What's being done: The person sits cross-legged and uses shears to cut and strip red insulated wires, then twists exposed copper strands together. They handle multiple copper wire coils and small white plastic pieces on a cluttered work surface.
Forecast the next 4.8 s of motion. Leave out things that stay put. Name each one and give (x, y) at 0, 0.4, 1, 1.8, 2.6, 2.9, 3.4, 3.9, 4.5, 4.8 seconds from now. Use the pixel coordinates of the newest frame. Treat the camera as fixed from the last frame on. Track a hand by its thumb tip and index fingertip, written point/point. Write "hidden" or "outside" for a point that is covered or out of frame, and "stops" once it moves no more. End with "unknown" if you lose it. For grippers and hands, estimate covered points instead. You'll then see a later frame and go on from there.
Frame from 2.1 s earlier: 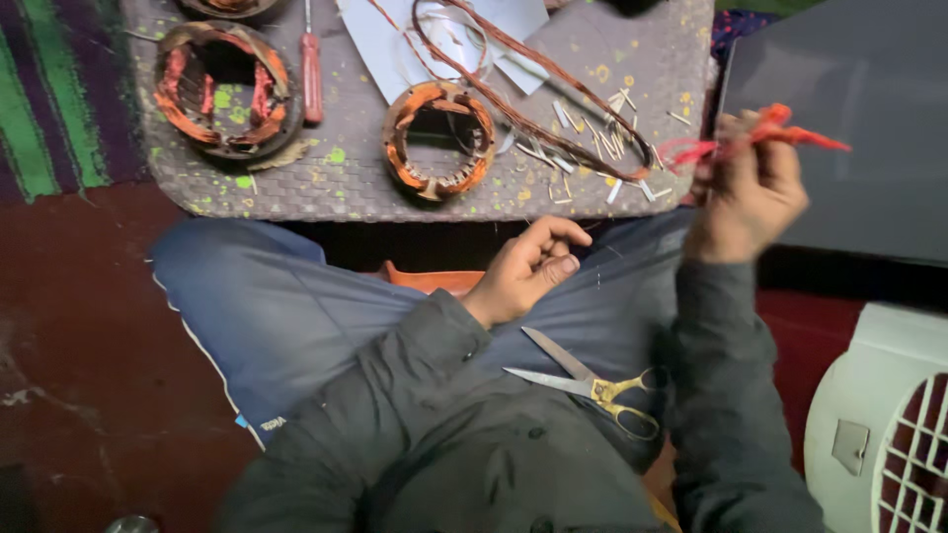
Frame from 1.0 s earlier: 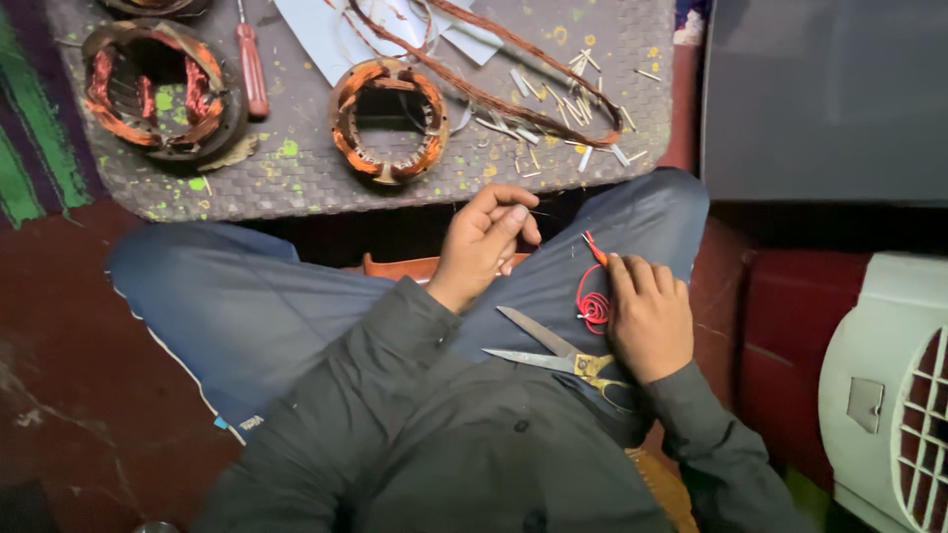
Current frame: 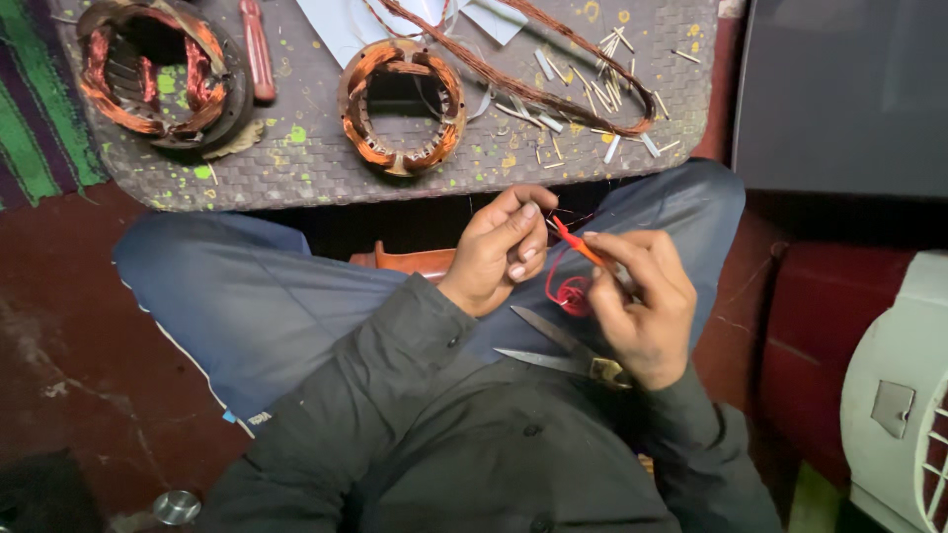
orange probe tester with coiled red wire: (585, 250) (568, 257) (562, 265) (565, 291) (579, 298) (579, 297) (590, 292) (591, 293) (580, 294) (577, 301)
left hand: (530, 208)/(550, 205) (558, 226)/(565, 219) (567, 236)/(566, 224) (576, 256)/(575, 255) (580, 281)/(595, 277) (588, 284)/(593, 278) (596, 290)/(598, 280) (602, 303)/(594, 292) (597, 293)/(591, 286) (597, 288)/(593, 281)
right hand: (603, 269)/(597, 238) (573, 275)/(565, 252) (560, 285)/(560, 265) (599, 273)/(605, 242) (607, 282)/(609, 267) (612, 284)/(614, 267) (604, 301)/(607, 287) (625, 283)/(617, 281) (615, 293)/(618, 285) (622, 322)/(618, 307)

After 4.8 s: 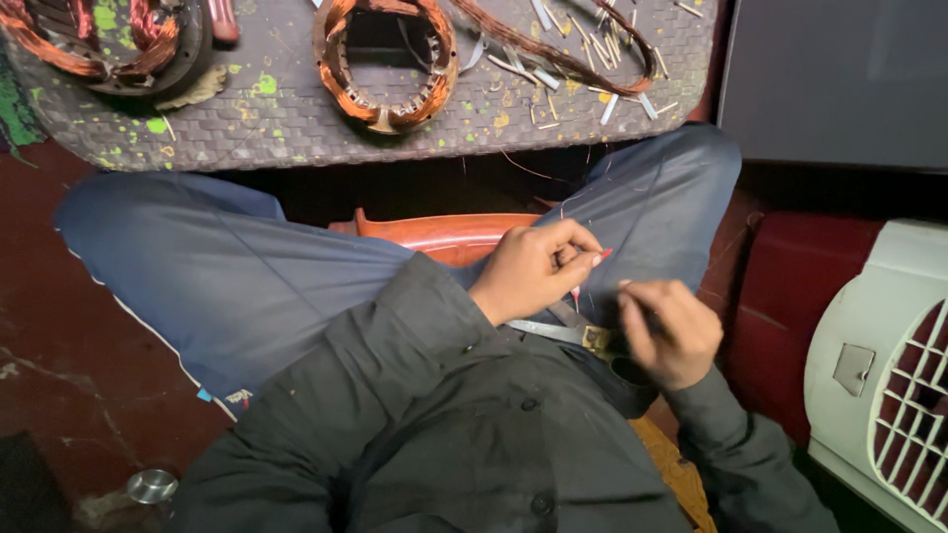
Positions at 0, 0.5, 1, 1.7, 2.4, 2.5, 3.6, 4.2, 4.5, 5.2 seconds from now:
orange probe tester with coiled red wire: (578, 274) (566, 262) (561, 242) (561, 232) (566, 243) (573, 251) (600, 227) stops
left hand: (599, 260)/(595, 253) (581, 230)/(579, 228) (564, 205)/(562, 202) (562, 195)/(560, 196) (565, 204)/(564, 201) (574, 207)/(574, 205) (591, 186)/(595, 187) stops
right hand: (624, 297)/(621, 281) (590, 317)/(561, 287) (600, 263)/(618, 245) (577, 239)/(590, 236) (695, 224)/(693, 220) (712, 215)/(707, 214) (717, 175)/(727, 160) (747, 158)/(751, 143) (710, 91)/(721, 89) (686, 84)/(693, 87)

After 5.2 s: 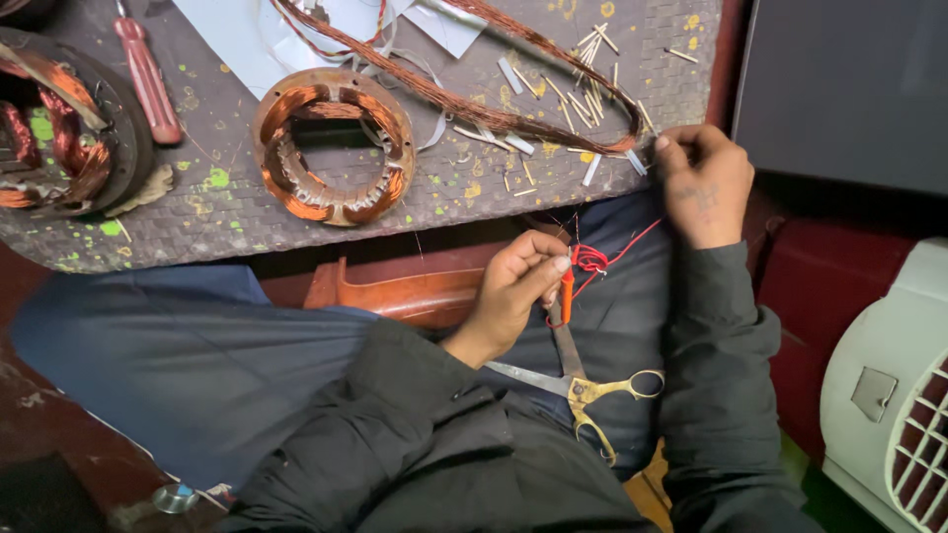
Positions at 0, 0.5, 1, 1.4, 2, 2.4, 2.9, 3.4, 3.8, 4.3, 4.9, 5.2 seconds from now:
orange probe tester with coiled red wire: (567, 293) (567, 291) (566, 292) (565, 291) (563, 291) (562, 289) (561, 290) (562, 322) (565, 331) (564, 327) stops
left hand: (560, 264)/(563, 261) (559, 263)/(564, 261) (558, 262)/(563, 259) (558, 261)/(563, 259) (555, 259)/(563, 254) (553, 259)/(560, 257) (553, 261)/(559, 258) (558, 287)/(561, 284) (561, 294)/(571, 290) stops
right hand: (663, 140)/(673, 140) (665, 136)/(672, 133) (662, 137)/(668, 132) (662, 137)/(668, 135) (662, 140)/(668, 139) (662, 140)/(670, 144) (655, 140)/(672, 145) (625, 261)/(624, 259) (591, 277)/(586, 273) (595, 270)/(580, 271) (610, 269)/(594, 253) (603, 267)/(599, 261)

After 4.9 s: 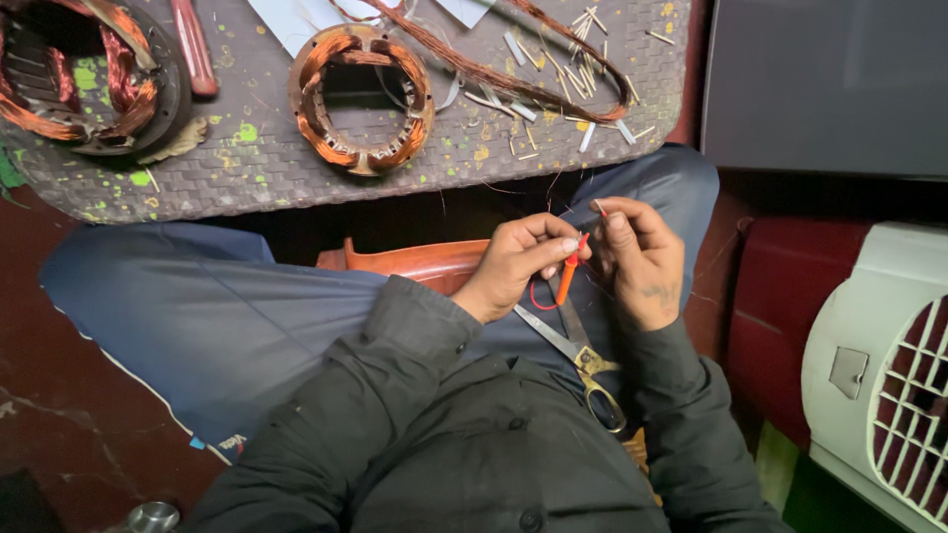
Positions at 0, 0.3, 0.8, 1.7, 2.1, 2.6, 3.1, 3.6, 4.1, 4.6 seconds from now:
orange probe tester with coiled red wire: (566, 280) (567, 279) (566, 280) (559, 274) (545, 304) (532, 301) (511, 287) (497, 208) (523, 253) (469, 218)
left hand: (567, 243)/(575, 245) (569, 243)/(574, 245) (571, 243)/(576, 247) (552, 235)/(559, 229) (530, 270)/(539, 267) (508, 263)/(516, 264) (479, 244)/(490, 244) (447, 171)/(459, 164) (491, 217)/(497, 215) (422, 169)/(429, 163)
right hand: (614, 217)/(598, 207) (607, 218)/(602, 214) (602, 217)/(597, 213) (656, 207)/(647, 210) (659, 205)/(651, 208) (670, 218)/(658, 217) (743, 230)/(720, 234) (784, 202)/(757, 203) (732, 232)/(716, 241) (669, 242)/(656, 247)

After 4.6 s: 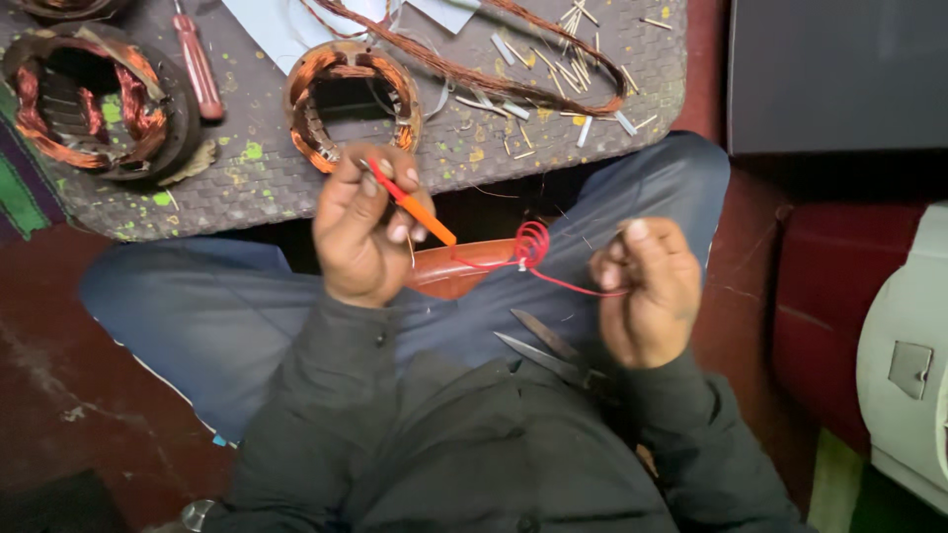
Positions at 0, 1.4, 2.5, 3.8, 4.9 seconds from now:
orange probe tester with coiled red wire: (430, 222) (457, 222) (464, 243) (486, 248) (469, 258)
left hand: (372, 180)/(380, 173) (448, 216)/(453, 208) (451, 223)/(443, 210) (507, 263)/(485, 249) (496, 288)/(494, 257)
right hand: (642, 230)/(630, 236) (444, 254)/(448, 240) (508, 251)/(507, 221) (545, 263)/(556, 253) (547, 264)/(559, 261)

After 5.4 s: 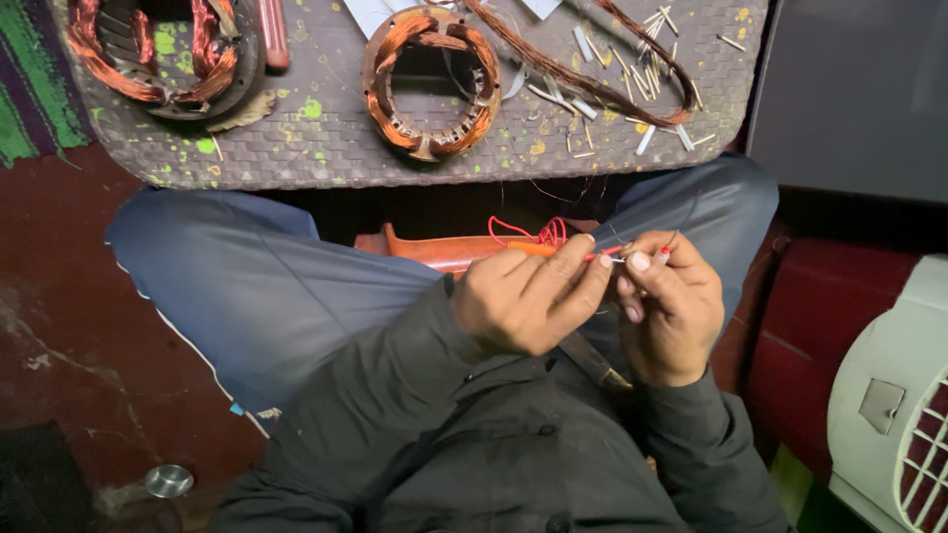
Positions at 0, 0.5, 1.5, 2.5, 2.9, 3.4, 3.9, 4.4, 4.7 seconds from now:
orange probe tester with coiled red wire: (542, 247) (541, 251) (532, 249) (594, 262) (602, 302) (600, 303) (595, 299) stops
left hand: (585, 270)/(600, 250) (579, 284)/(599, 258) (584, 265)/(594, 247) (584, 254)/(583, 239) (582, 275)/(587, 255) (577, 264)/(578, 248) (571, 252)/(571, 241) (560, 237)/(559, 230) (559, 233)/(560, 229)
right hand: (644, 257)/(635, 256) (627, 278)/(660, 266) (651, 277)/(640, 265) (713, 278)/(727, 258) (702, 278)/(716, 268) (685, 265)/(694, 262) stops

